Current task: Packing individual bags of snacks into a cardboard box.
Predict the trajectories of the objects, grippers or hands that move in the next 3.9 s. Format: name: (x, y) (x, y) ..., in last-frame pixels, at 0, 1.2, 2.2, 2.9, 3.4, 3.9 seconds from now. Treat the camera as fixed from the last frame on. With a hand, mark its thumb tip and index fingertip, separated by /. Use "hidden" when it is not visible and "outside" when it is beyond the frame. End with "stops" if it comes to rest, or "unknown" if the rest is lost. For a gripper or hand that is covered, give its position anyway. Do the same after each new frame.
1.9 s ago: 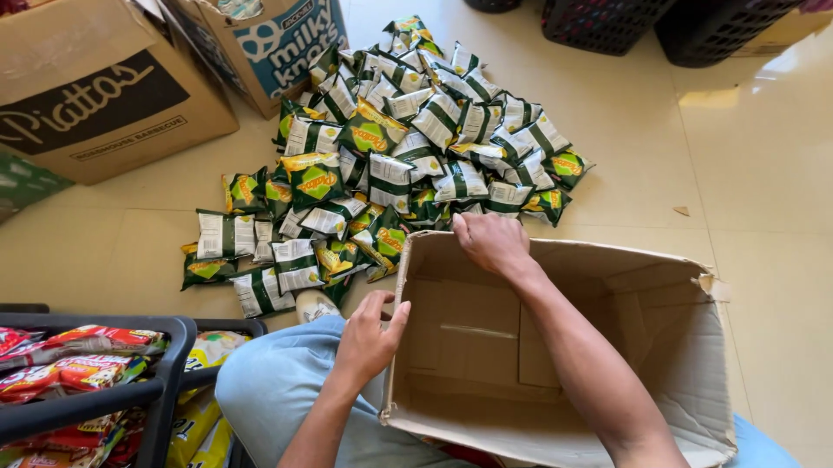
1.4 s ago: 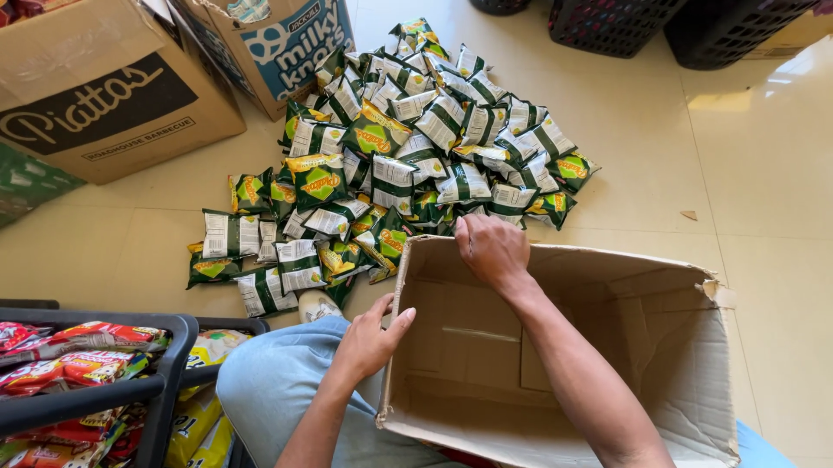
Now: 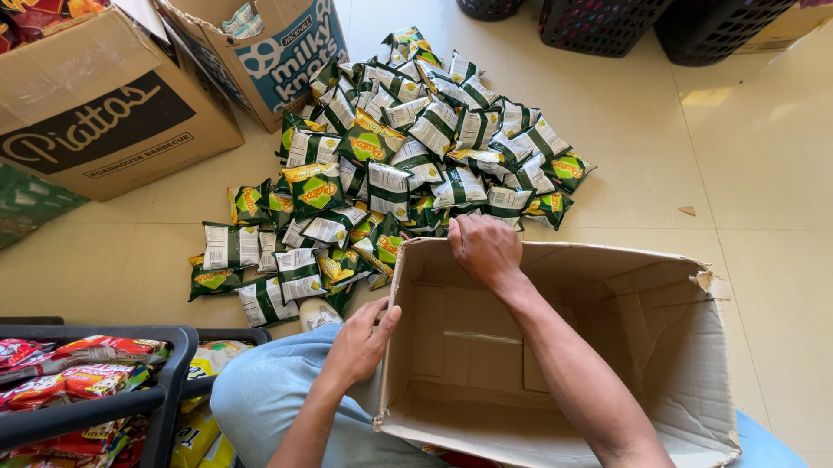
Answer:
open brown cardboard box: (549, 358) (523, 335) stops
green Piattos snack bag: (332, 226) (332, 226) (319, 248) (300, 217) (409, 222) (486, 309)
left hand: (395, 311)/(386, 298) (301, 265)/(293, 265) (307, 270)/(287, 230) (294, 233)/(273, 223) (393, 260)/(382, 207) (471, 318)/(478, 291)
right hand: (453, 221)/(459, 232) (257, 209)/(267, 208) (321, 228)/(325, 235) (300, 253)/(280, 191) (424, 235)/(440, 204) (500, 318)/(485, 283)

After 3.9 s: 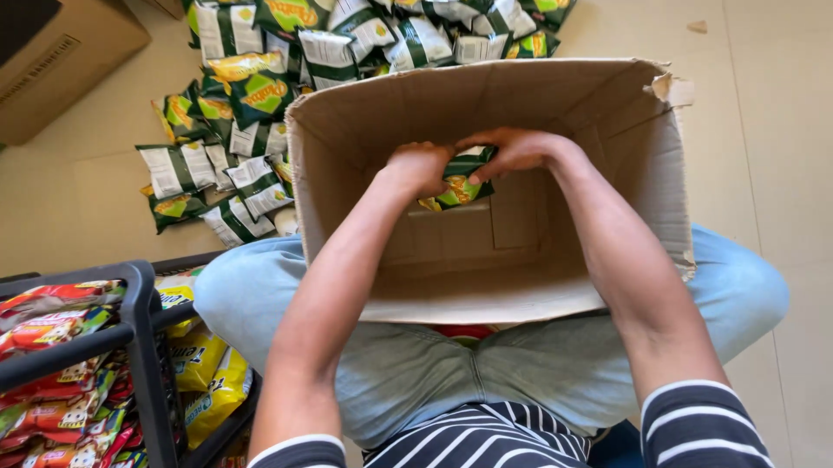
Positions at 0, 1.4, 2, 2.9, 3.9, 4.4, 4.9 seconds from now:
green Piattos snack bag: (459, 178) (415, 259) (421, 263) (400, 260) stops
green Piattos snack bag: (328, 58) (328, 58) (328, 58) (328, 58) (346, 61) (322, 52) (287, 21)
left hand: (444, 190)/(449, 160) (403, 271)/(404, 265) (408, 255)/(408, 250) (329, 42)/(336, 41) (348, 73)/(315, 55) (318, 53)/(306, 55) (281, 26)/(263, 8)
right hand: (473, 184)/(456, 150) (430, 270)/(418, 258) (444, 247)/(434, 238) (378, 124)/(378, 133) (362, 78)/(356, 69) (329, 39)/(327, 37) (309, 18)/outside

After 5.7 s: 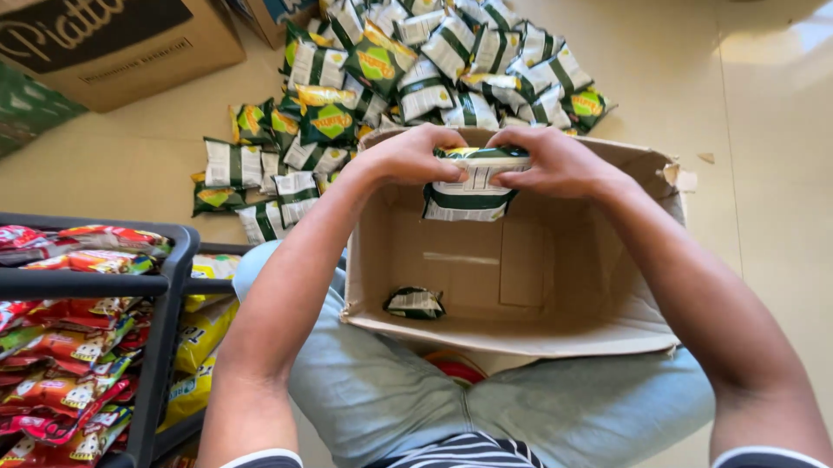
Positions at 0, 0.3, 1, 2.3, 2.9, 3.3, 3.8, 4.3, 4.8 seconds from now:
green Piattos snack bag: (471, 183) (450, 231) (422, 272) (421, 283) stops
left hand: (463, 178)/(466, 157) (431, 223)/(435, 212) (406, 269)/(412, 264) (411, 281)/(406, 276) (412, 291)/(411, 278) (414, 277)/(412, 274) (409, 282)/(406, 274) (413, 265)/(406, 256) (412, 273)/(412, 271)
right hand: (497, 182)/(491, 144) (460, 229)/(456, 206) (427, 271)/(419, 255) (413, 282)/(417, 267) (412, 294)/(416, 264) (418, 287)/(414, 264) (411, 290)/(412, 269) (412, 283)/(413, 264) (417, 291)/(414, 266)

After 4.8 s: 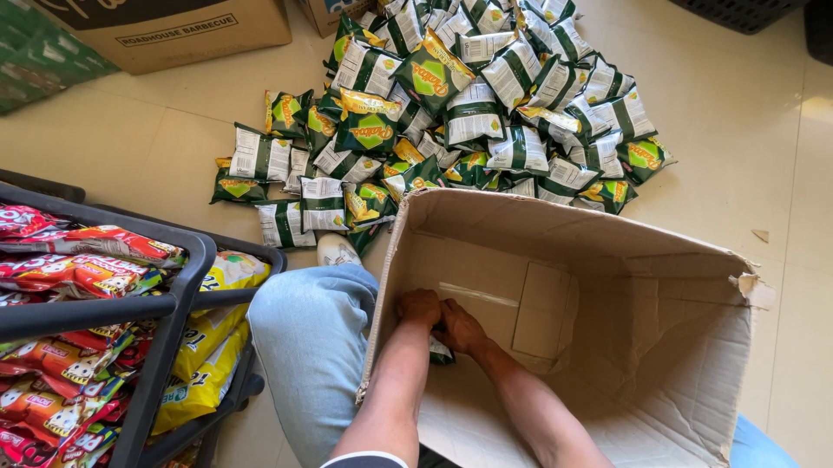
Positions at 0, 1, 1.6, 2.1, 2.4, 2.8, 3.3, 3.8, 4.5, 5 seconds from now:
green Piattos snack bag: (368, 124) (368, 124) (368, 124) (368, 124) (368, 124) (368, 124) (368, 124) (368, 124) (392, 126) (395, 67)
left hand: (429, 310)/(429, 306) (431, 320)/(429, 314) (432, 320)/(430, 316) (438, 322)/(436, 312) (449, 310)/(449, 298) (484, 289)/(486, 276) (442, 121)/(440, 127) (371, 159)/(353, 153) (393, 144)/(380, 130) (386, 98)/(388, 55)
right hand: (433, 334)/(434, 305) (429, 342)/(422, 326) (430, 345)/(430, 322) (441, 337)/(435, 312) (457, 325)/(458, 292) (499, 276)/(487, 255) (483, 179)/(490, 182) (428, 120)/(422, 107) (425, 131)/(417, 104) (409, 91)/(400, 38)

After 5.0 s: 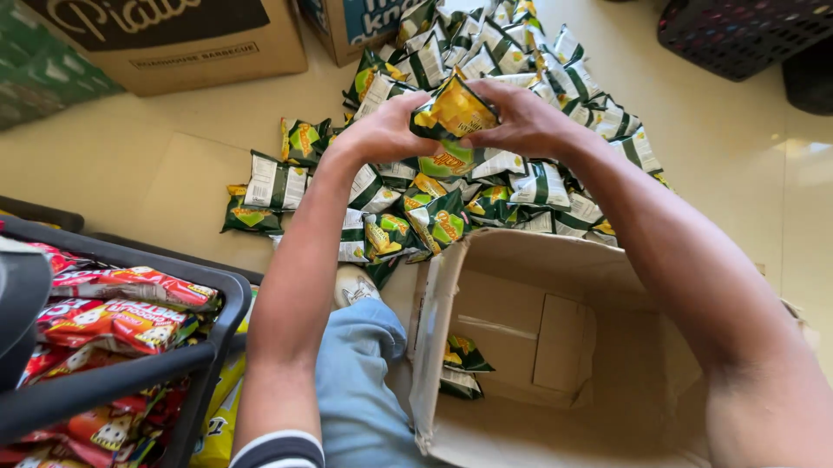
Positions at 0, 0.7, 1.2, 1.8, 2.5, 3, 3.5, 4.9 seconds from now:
green Piattos snack bag: (452, 124) (621, 333) (526, 341) (470, 353) (457, 351) (451, 348) (451, 344) (473, 359)
left hand: (440, 153)/(441, 110) (587, 345)/(590, 284) (505, 346)/(511, 326) (456, 366)/(456, 333) (440, 389)/(455, 338) (439, 376)/(449, 339) (441, 365)/(435, 332) (455, 187)/(447, 203)
right hand: (464, 148)/(456, 96) (631, 358)/(603, 295) (536, 345)/(522, 329) (475, 364)/(470, 331) (482, 344)/(473, 352) (469, 347)/(473, 347) (458, 371)/(449, 344) (548, 282)/(539, 277)

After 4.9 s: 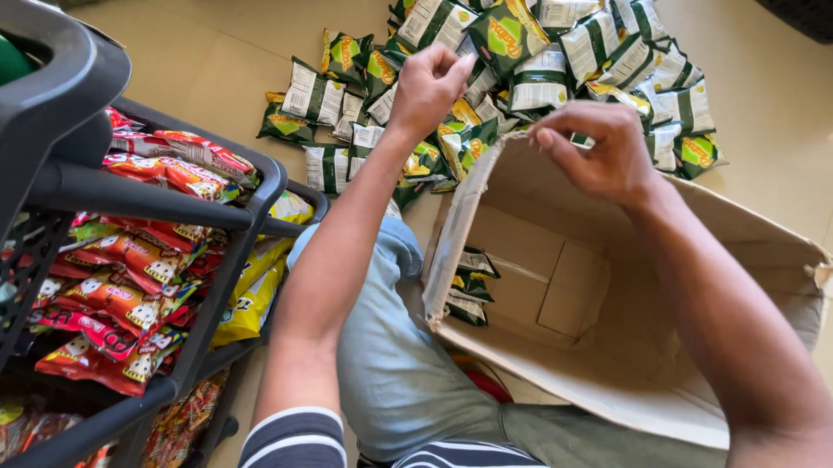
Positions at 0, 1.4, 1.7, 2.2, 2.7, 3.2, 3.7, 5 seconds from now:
green Piattos snack bag: (469, 146) (475, 153) (473, 49) (565, 126) (580, 192) (541, 228) (506, 237) (457, 232)
left hand: (471, 58)/(463, 78) (464, 159)/(456, 148) (452, 71)/(439, 43) (510, 121)/(529, 45) (559, 228)/(579, 146) (517, 242)/(519, 210) (492, 242)/(495, 219) (449, 233)/(449, 222)
right hand: (541, 132)/(535, 134) (519, 123)/(518, 111) (525, 79)/(529, 48) (632, 99)/(608, 50) (593, 202)/(583, 176) (581, 227)/(562, 178) (517, 247)/(514, 226) (460, 234)/(458, 215)

